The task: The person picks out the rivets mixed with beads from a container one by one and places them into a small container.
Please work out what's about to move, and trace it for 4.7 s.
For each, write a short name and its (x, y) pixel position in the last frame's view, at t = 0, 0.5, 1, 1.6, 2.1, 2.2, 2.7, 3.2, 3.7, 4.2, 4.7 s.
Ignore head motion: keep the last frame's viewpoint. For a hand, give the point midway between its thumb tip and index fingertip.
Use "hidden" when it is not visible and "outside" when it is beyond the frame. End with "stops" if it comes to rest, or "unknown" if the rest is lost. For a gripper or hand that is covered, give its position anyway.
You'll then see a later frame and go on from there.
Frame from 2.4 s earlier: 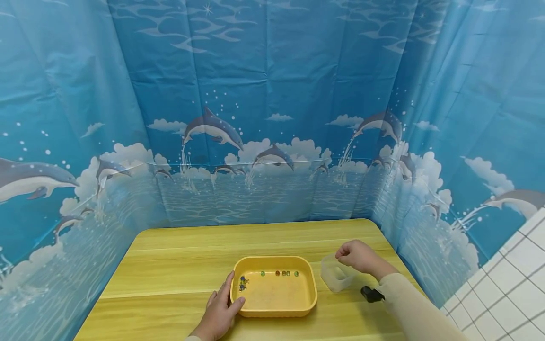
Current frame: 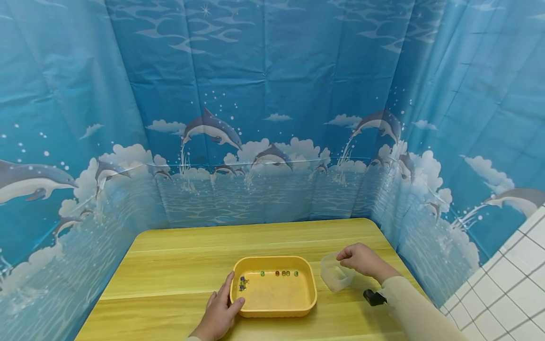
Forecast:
right hand: (348, 262) (342, 259) (326, 255) (306, 252) (290, 253) (286, 253) (272, 258) (262, 260) (256, 266) (252, 273) (250, 279)

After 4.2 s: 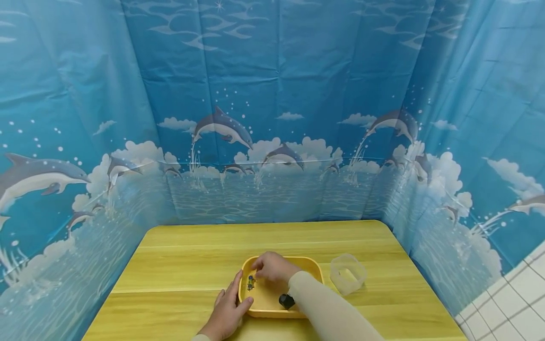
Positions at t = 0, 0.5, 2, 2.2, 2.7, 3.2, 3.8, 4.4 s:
right hand: (261, 273) (259, 280) (259, 285) (261, 286) stops

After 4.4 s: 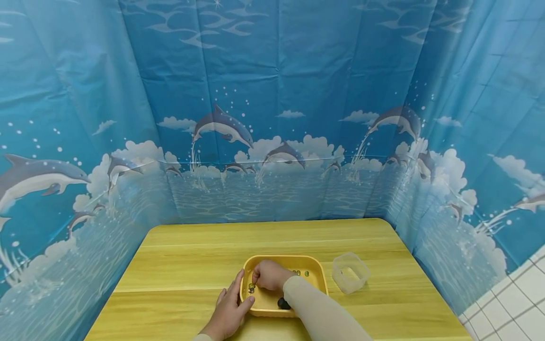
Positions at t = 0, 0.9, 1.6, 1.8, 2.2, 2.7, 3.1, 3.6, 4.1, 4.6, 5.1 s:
small metal rivet: hidden hidden hidden hidden hidden (258, 280) (258, 278) (260, 270) (268, 258) (280, 252) (291, 250)
right hand: (265, 285) (265, 282) (266, 282) (266, 283) (266, 283) (267, 282) (266, 280) (269, 272) (276, 260) (288, 253) (299, 251)

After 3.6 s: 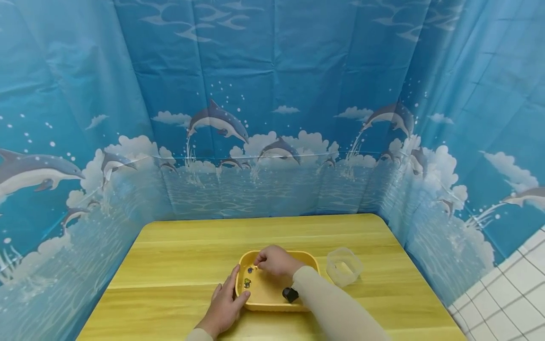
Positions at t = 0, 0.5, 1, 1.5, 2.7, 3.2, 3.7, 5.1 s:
small metal rivet: (255, 265) (263, 253) (275, 247) (286, 245) (317, 245) (332, 249) (341, 254) (337, 265)
right hand: (265, 267) (272, 255) (283, 248) (294, 246) (326, 246) (340, 250) (349, 254) (354, 259)

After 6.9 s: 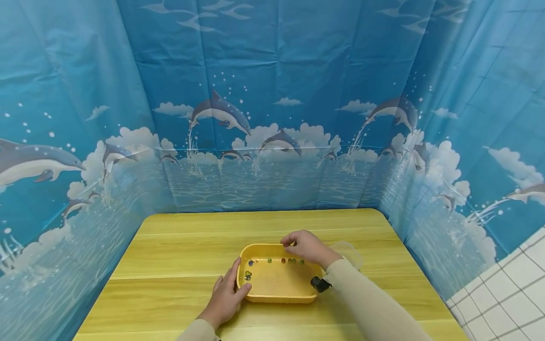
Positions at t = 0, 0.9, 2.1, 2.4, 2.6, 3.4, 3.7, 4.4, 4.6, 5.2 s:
right hand: (291, 247) (271, 252) (264, 260) (263, 263) (262, 263) (262, 267) stops

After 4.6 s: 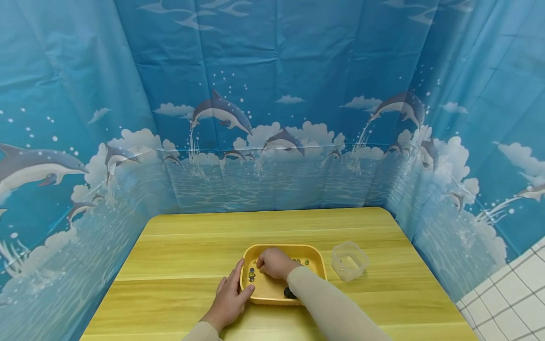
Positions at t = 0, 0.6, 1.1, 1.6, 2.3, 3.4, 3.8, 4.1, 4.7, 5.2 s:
small metal rivet: hidden hidden (259, 267) (259, 267) (259, 267) (261, 260) (266, 254) (272, 250) (287, 244) (303, 240)
right hand: (267, 271) (267, 270) (267, 270) (267, 270) (267, 270) (269, 262) (274, 255) (281, 250) (296, 244) (313, 239)

